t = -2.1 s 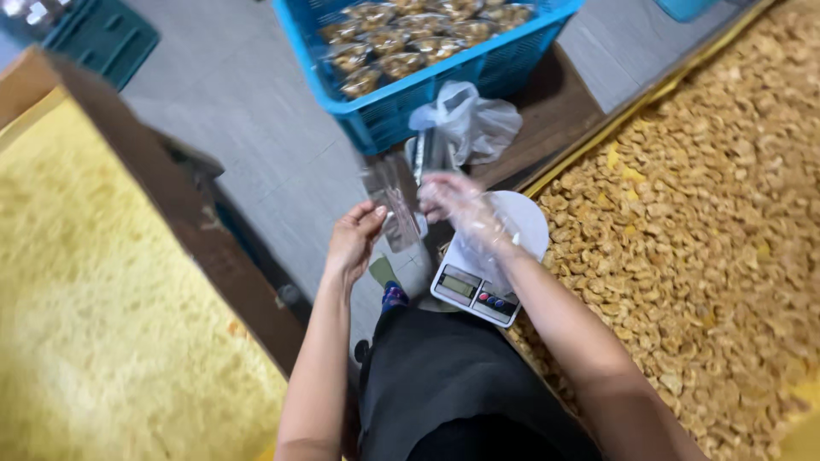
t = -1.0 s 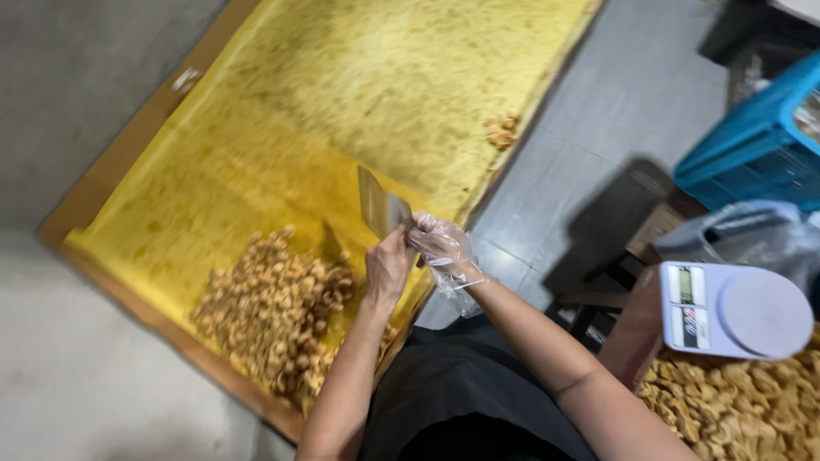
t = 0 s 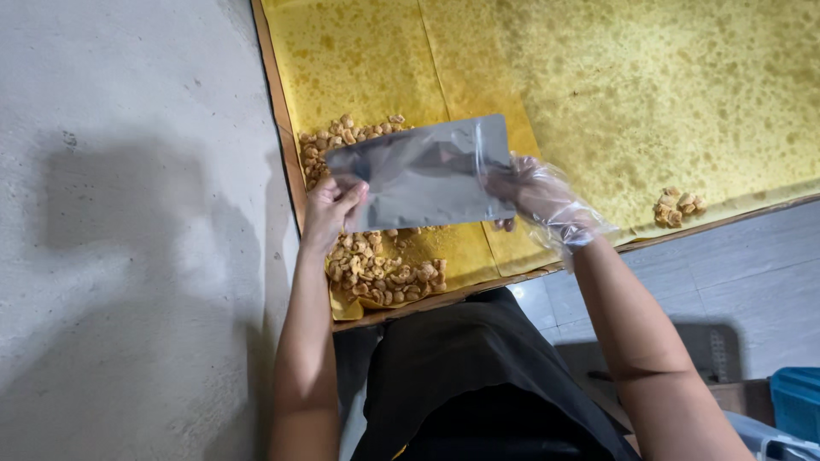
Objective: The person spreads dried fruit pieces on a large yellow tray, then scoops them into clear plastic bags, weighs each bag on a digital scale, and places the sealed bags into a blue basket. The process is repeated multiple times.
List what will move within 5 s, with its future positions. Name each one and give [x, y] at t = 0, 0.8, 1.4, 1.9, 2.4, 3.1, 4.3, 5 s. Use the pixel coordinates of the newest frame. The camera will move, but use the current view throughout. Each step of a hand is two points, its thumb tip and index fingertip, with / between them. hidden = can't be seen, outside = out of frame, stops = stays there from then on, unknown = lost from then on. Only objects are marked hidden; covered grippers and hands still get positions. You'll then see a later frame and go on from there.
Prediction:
clear plastic bag: [420, 173] [418, 157] [460, 159] [406, 154] [324, 172] [328, 183] [385, 176] [330, 205]
heap of dried fruit pieces: [372, 243] [372, 243] [372, 243] [372, 243] [369, 187] [386, 194] [313, 143] [348, 166]
left hand: [362, 184]/[361, 185] [357, 171]/[347, 155] [361, 167]/[377, 169] [389, 169]/[404, 158] [310, 199]/[306, 154] [317, 212]/[315, 169] [399, 194]/[375, 163] [331, 227]/[318, 199]
right hand: [480, 188]/[478, 182] [477, 175]/[472, 178] [527, 162]/[518, 156] [416, 154]/[405, 138] [355, 215]/[354, 163] [378, 232]/[367, 220] [380, 120]/[375, 115] [316, 176]/[299, 142]

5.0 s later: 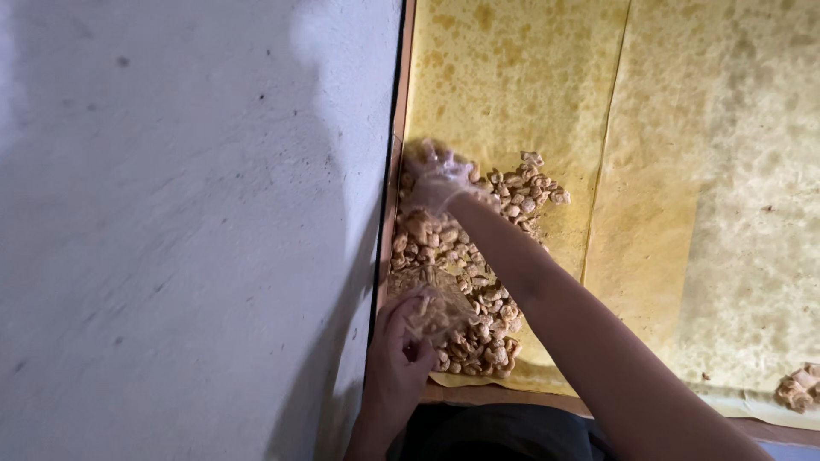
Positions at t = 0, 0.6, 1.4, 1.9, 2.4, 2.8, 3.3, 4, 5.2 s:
clear plastic bag: [433, 311] [425, 334] [511, 263] [479, 291] [435, 277] [430, 282] [477, 278] [538, 274] [447, 283]
heap of dried fruit pieces: [468, 256] [483, 285] outside outside [488, 318] [482, 307] [525, 378] [476, 330] [465, 294]
left hand: [427, 344]/[421, 296] [419, 360]/[406, 311] [525, 291]/[491, 233] [478, 304]/[469, 257] [429, 302]/[422, 253] [424, 304]/[415, 253] [479, 296]/[469, 246] [528, 287]/[532, 248] [437, 310]/[436, 256]
right hand: [410, 212]/[401, 156] [443, 262]/[433, 240] [585, 256]/[594, 229] [542, 231]/[558, 202] [458, 263]/[461, 214] [460, 271]/[436, 237] [572, 285]/[559, 247] [634, 268]/[575, 219] [462, 247]/[446, 236]

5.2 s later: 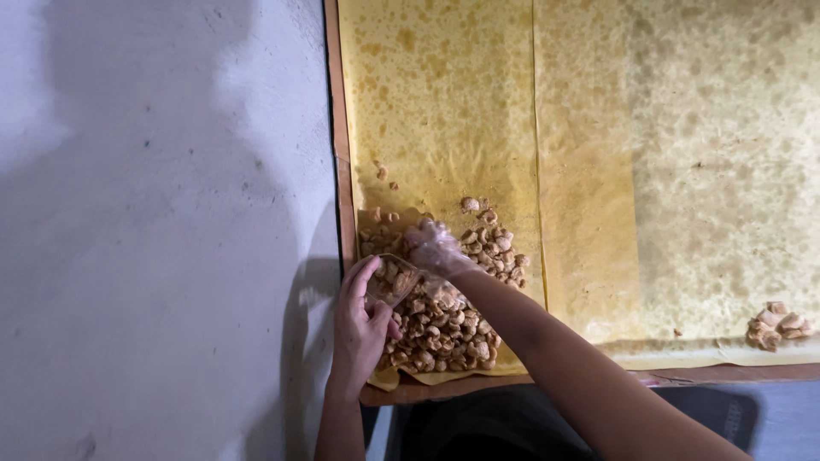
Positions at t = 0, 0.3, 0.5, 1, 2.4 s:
clear plastic bag: [392, 280] [427, 293] [453, 284] [505, 309] outside
left hand: [387, 307]/[378, 258] [425, 319]/[415, 271] [452, 308]/[436, 261] [496, 321]/[496, 283] outside
right hand: [423, 249]/[408, 241] [464, 258]/[457, 237] [510, 258]/[493, 235] [604, 306]/[573, 287] outside

